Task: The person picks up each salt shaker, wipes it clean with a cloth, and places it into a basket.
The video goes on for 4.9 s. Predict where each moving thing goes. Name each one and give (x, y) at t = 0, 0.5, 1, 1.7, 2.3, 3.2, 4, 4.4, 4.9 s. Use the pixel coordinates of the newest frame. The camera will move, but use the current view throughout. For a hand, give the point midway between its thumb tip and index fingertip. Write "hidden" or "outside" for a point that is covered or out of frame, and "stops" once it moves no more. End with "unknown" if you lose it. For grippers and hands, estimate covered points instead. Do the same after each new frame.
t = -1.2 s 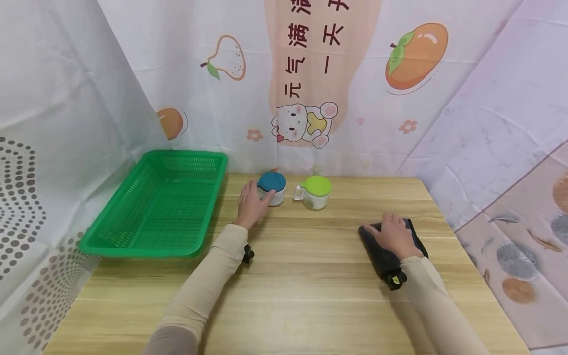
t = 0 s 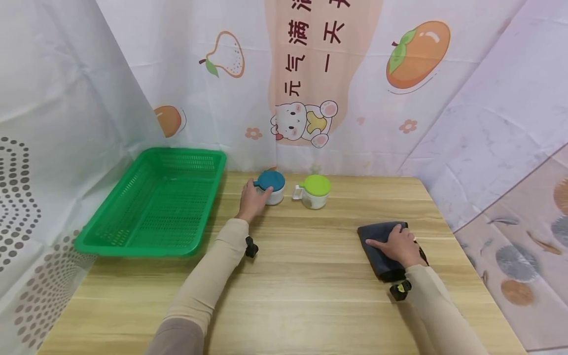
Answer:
left hand: (259, 182) (255, 184) (254, 184) (252, 185) (257, 192) stops

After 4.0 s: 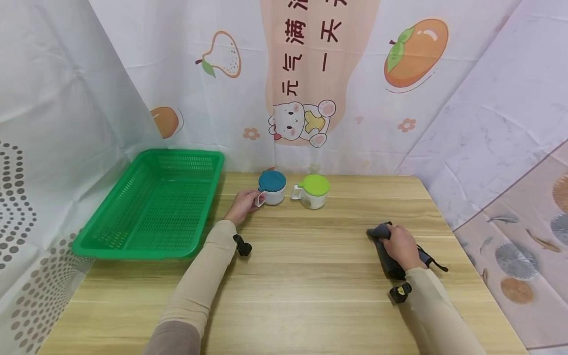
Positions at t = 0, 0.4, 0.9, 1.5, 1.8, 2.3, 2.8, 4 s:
dark gray cloth: (390, 251) (391, 251) (391, 251) (390, 252) (391, 251) (382, 251) (375, 250) (372, 252)
right hand: (384, 235) (384, 235) (384, 235) (385, 236) (385, 235) (378, 232) (369, 231) (365, 234)

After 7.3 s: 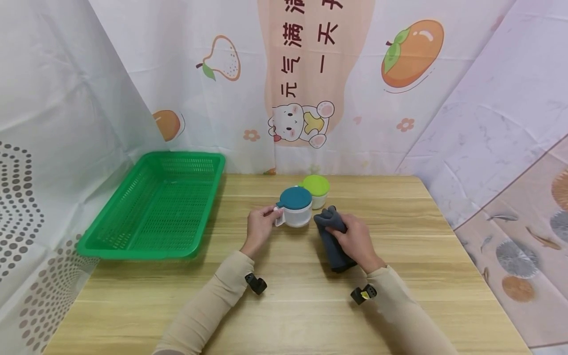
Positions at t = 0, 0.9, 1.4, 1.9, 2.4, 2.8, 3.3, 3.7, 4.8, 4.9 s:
dark gray cloth: (335, 240) (318, 241) (311, 241) (309, 248) (304, 240) (305, 247) (310, 240) (311, 238) (302, 241) (303, 240)
right hand: (329, 225) (314, 224) (309, 227) (308, 234) (306, 226) (304, 235) (309, 226) stops

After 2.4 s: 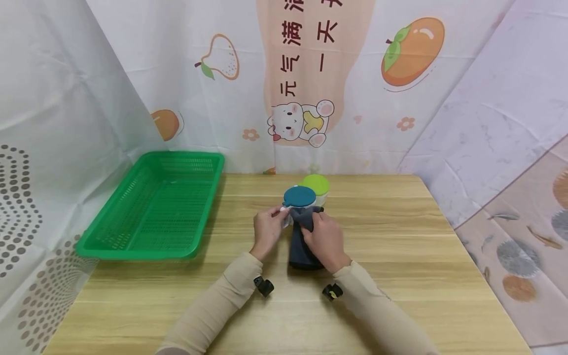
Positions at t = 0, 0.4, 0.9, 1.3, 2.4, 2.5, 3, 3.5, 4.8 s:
dark gray cloth: (304, 240) (305, 247) (310, 240) (311, 238) (302, 241) (302, 240) (312, 238) (319, 238) (314, 241)
right hand: (306, 226) (304, 234) (309, 225) (309, 222) (305, 226) (306, 224) (313, 221) (318, 219) (315, 225)

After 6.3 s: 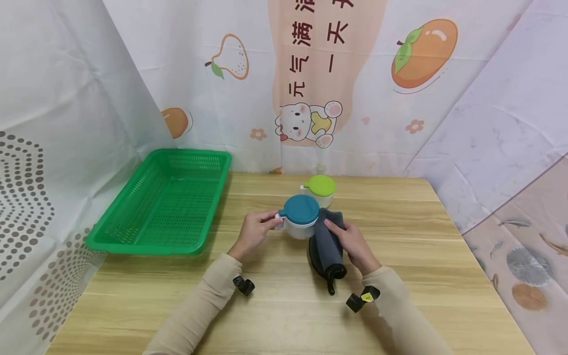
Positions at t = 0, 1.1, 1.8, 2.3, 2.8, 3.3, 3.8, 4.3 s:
white salt shaker with blue lid: (301, 217) (301, 233) (297, 221) (297, 225) (299, 237) (301, 248) (303, 263) (304, 254)
dark gray cloth: (328, 245) (334, 247) (326, 251) (328, 251) (335, 254) (339, 254) stops
left hand: (281, 217) (279, 225) (276, 217) (276, 220) (277, 228) (280, 234) (287, 242) (286, 237)
right hand: (325, 226) (325, 230) (321, 235) (322, 234) (324, 237) (320, 236) (314, 239) (321, 237)

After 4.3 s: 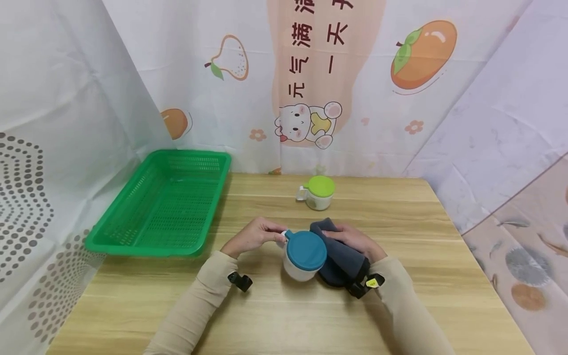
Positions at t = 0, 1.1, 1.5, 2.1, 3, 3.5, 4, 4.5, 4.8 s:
white salt shaker with blue lid: (304, 255) (300, 233) (302, 244) (304, 257) (303, 271) (301, 257) (301, 234) (301, 220) (304, 222)
dark gray cloth: (340, 255) (335, 251) (339, 254) (342, 257) (334, 254) (334, 256) (331, 256) (323, 245) (326, 245)
left hand: (286, 238) (278, 223) (281, 229) (286, 238) (292, 251) (286, 236) (280, 219) (279, 210) (282, 215)
right hand: (321, 238) (324, 234) (324, 235) (321, 238) (312, 245) (316, 240) (319, 232) (323, 226) (326, 224)

